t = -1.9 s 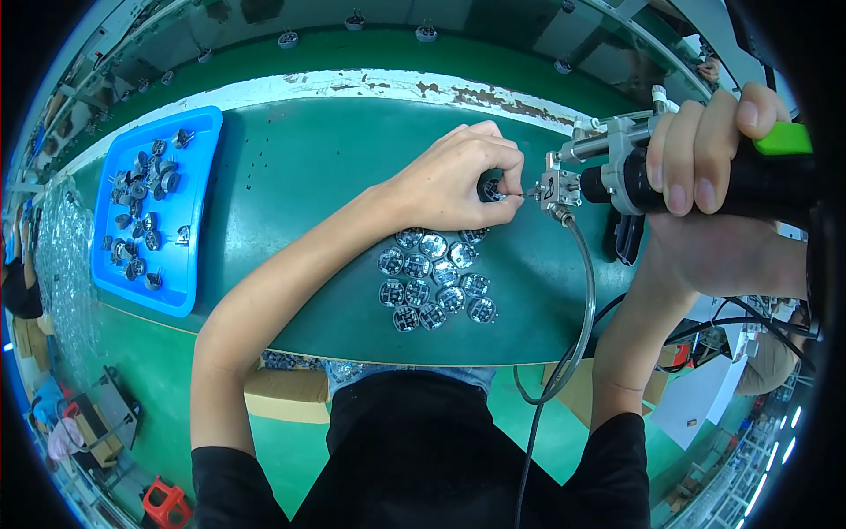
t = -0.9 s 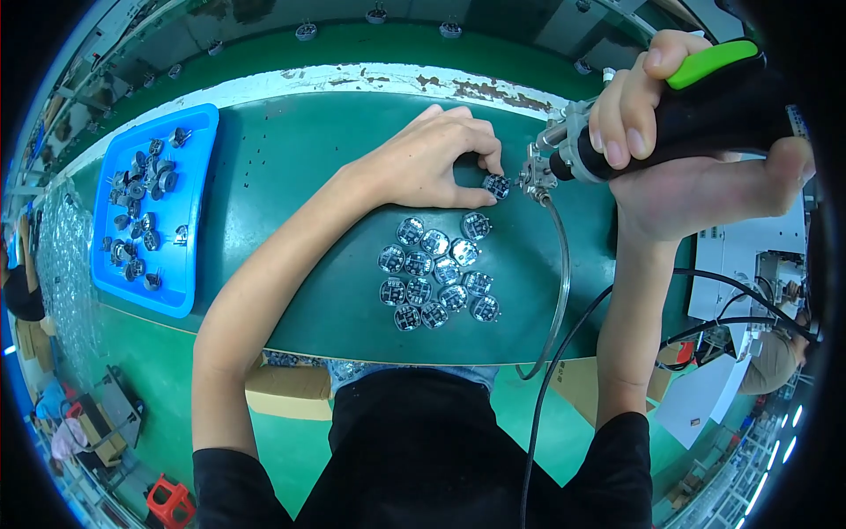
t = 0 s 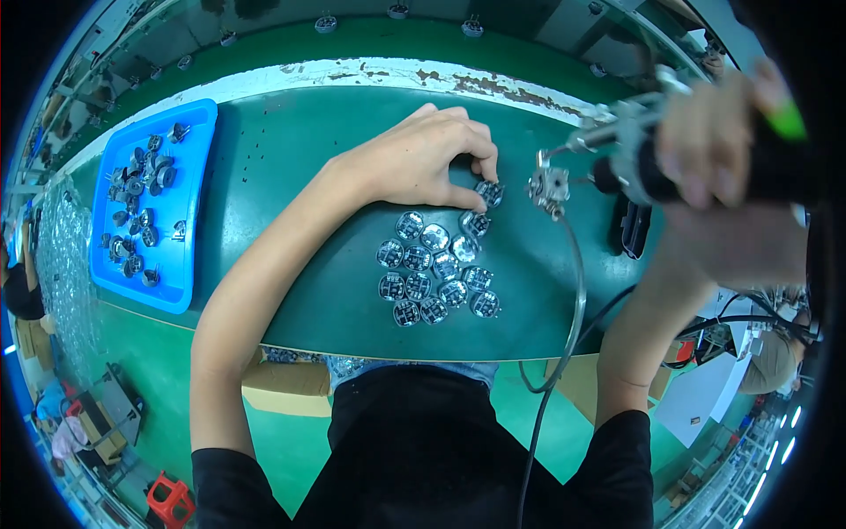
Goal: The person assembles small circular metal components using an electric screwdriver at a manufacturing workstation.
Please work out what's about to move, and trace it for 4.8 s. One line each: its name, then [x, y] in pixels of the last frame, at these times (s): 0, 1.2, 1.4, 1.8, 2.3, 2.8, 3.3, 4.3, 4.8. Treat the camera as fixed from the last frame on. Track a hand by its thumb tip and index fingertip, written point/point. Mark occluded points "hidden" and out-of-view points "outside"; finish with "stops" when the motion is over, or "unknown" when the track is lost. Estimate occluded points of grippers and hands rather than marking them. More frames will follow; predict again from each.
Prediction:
black and green electric screwdriver: hidden hidden hidden hidden hidden [687, 156] [663, 127] [706, 169] [709, 134]
round metal component: [489, 194] [472, 225] stops
round metal component: [398, 11] [507, 193] [507, 192] [506, 191] [507, 193] [495, 187] [493, 187] [487, 195] [485, 208]
round metal component: [325, 24] [325, 24] [325, 24] [325, 24] [325, 24] [325, 24] [325, 24] [325, 24] [446, 24]
left hand: [471, 201]/[478, 173] [493, 208]/[505, 181] [495, 215]/[501, 184] [495, 213]/[505, 186] [497, 214]/[494, 186] [496, 215]/[485, 176] [497, 215]/[483, 174] [472, 221]/[477, 183] [461, 36]/[428, 11]

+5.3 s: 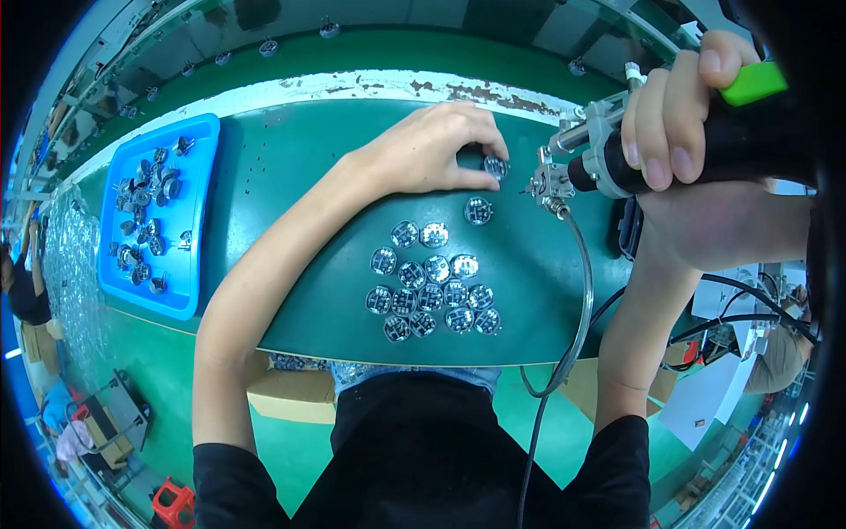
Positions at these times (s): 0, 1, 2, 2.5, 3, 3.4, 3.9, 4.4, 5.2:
black and green electric screwdriver: [687, 145] [624, 119] [629, 117] [608, 104] [678, 169] [687, 139] [699, 153] [668, 134] [632, 110]
round metal component: [494, 167] [500, 196] [484, 191] [483, 190] [483, 210] [483, 234] stops
round metal component: [329, 29] [329, 29] [329, 29] [329, 29] [329, 29] [396, 30] [463, 52] [484, 199] [478, 197]
left hand: [489, 180]/[494, 151] [492, 222]/[489, 187] [490, 217]/[475, 175] [490, 218]/[472, 175] [478, 235]/[475, 193] [436, 45]/[404, 26] [468, 66]/[452, 47] [494, 217]/[494, 181] [496, 215]/[497, 179]

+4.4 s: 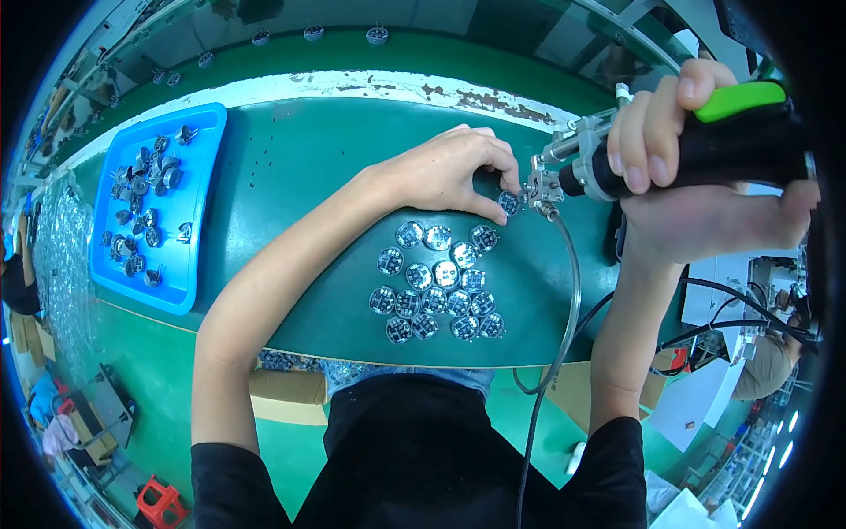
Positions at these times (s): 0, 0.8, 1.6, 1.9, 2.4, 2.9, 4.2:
black and green electric screwdriver: [674, 152] [643, 128] [712, 190] [685, 165] [665, 152] [655, 140] [723, 216]
round metal component: [509, 202] [504, 200] [518, 202] [510, 198] [506, 200] [502, 196] [479, 237]
left hand: [497, 222]/[499, 187] [499, 220]/[501, 185] [505, 220]/[492, 183] [504, 219]/[490, 183] [506, 220]/[490, 183] [507, 220]/[491, 182] [475, 228]/[485, 201]

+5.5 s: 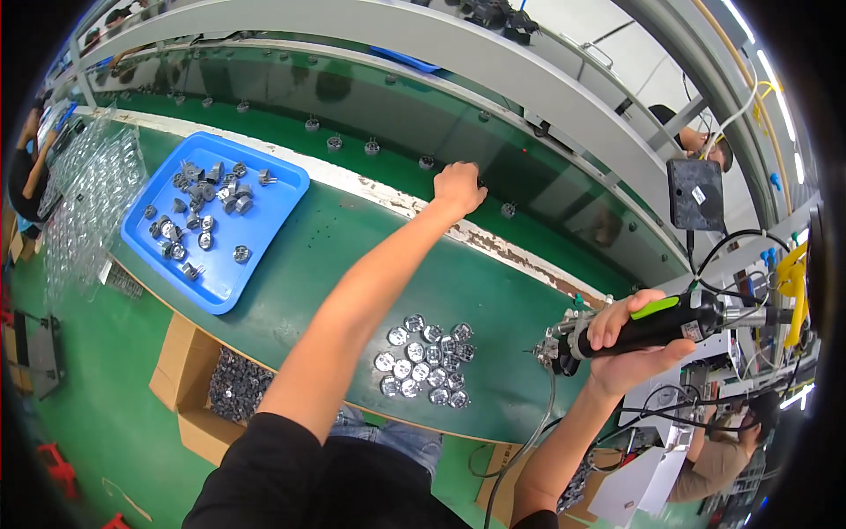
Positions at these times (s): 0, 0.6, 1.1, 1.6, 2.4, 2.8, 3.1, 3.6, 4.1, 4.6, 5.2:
black and green electric screwdriver: [634, 328] [601, 317] [584, 309] [566, 291] [593, 314] [588, 310] [586, 310] [595, 318] [617, 269] [606, 255] [575, 262]
round metal component: [477, 184] [492, 309] [486, 308] [484, 308] [485, 315] [483, 315] [483, 316] [484, 318] [475, 329] stops
round metal component: [371, 147] [371, 147] [371, 147] [371, 147] [371, 147] [371, 147] [371, 147] [371, 147] [371, 147] [441, 170] [468, 298]
left hand: [486, 194]/[477, 178] [467, 336]/[482, 323] [469, 337]/[479, 323] [468, 337]/[472, 319] [469, 337]/[485, 327] [469, 337]/[486, 325] [469, 337]/[485, 325] [468, 337]/[486, 325] [477, 253]/[474, 237] [454, 183]/[441, 166] [456, 315]/[478, 293]
right hand: [699, 353]/[633, 303] [697, 377]/[625, 276] [689, 359]/[603, 270] [678, 336]/[582, 257] [701, 344]/[625, 266] [695, 339]/[615, 263] [689, 340]/[608, 267] [697, 320]/[623, 261] [710, 276]/[650, 220] [704, 271]/[618, 200] [691, 296]/[571, 214]

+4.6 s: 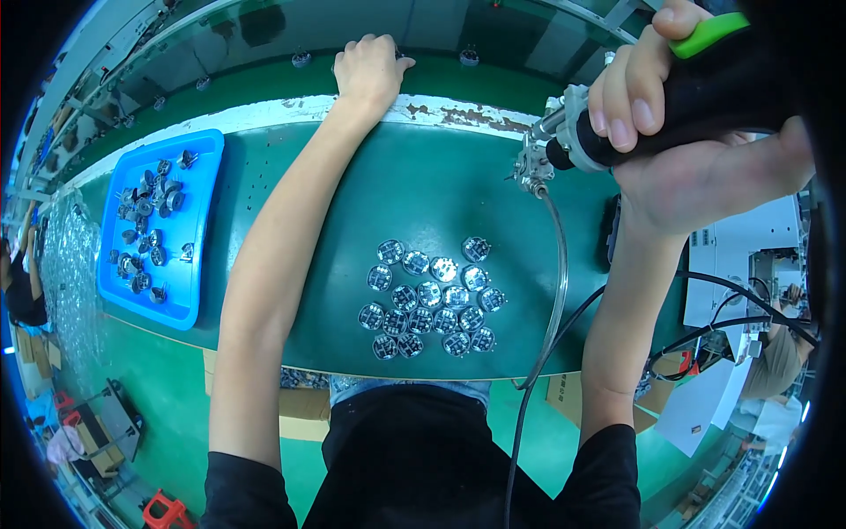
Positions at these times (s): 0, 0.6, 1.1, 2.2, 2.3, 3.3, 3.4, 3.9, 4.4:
black and green electric screwdriver: [664, 106] [611, 125] [569, 115] [620, 151] [599, 135] [548, 109] [550, 105] [657, 162] [629, 118]
round metal component: [397, 54] [460, 201] [471, 205] [462, 200] [462, 198] [461, 197] [461, 197] [445, 231] [441, 244]
round metal component: [300, 60] [300, 60] [300, 60] [300, 60] [300, 60] [300, 60] [300, 60] [300, 60] [403, 51]
left hand: [416, 63]/[393, 50] [459, 225]/[481, 189] [463, 223]/[480, 184] [465, 220]/[483, 183] [463, 219]/[476, 190] unknown

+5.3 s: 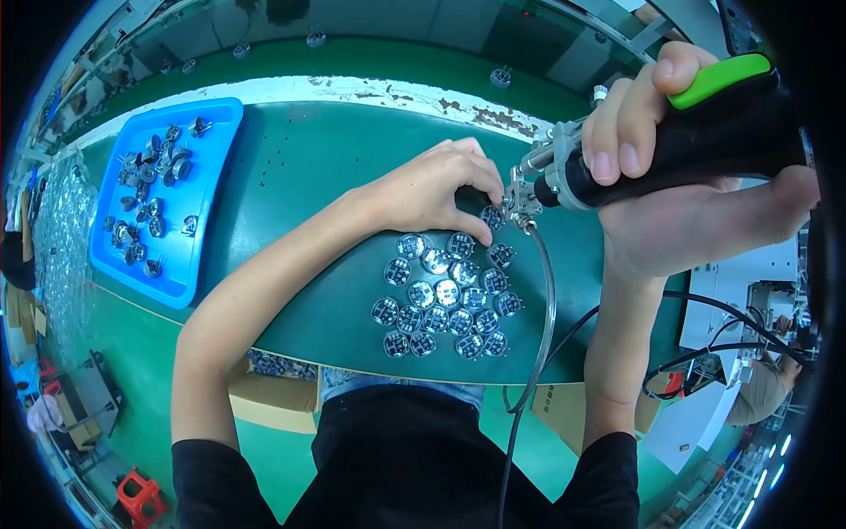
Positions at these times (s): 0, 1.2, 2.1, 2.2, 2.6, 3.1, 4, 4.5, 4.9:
black and green electric screwdriver: [657, 145] [602, 117] [623, 140] [621, 138] [607, 132] [607, 113] [690, 126] [690, 144] [624, 125]
round metal component: [493, 217] [491, 213] [479, 208] [478, 208] [478, 208] [479, 209] [467, 236] stops
round metal component: [316, 40] [316, 40] [316, 40] [316, 40] [316, 40] [316, 40] [402, 37] [491, 191] [467, 198]
left hand: [484, 246]/[495, 207] [486, 247]/[490, 202] [488, 245]/[477, 195] [488, 245]/[477, 195] [487, 246]/[474, 195] [487, 244]/[473, 195] [424, 46]/[390, 38] [483, 208]/[488, 175] [480, 240]/[485, 200]

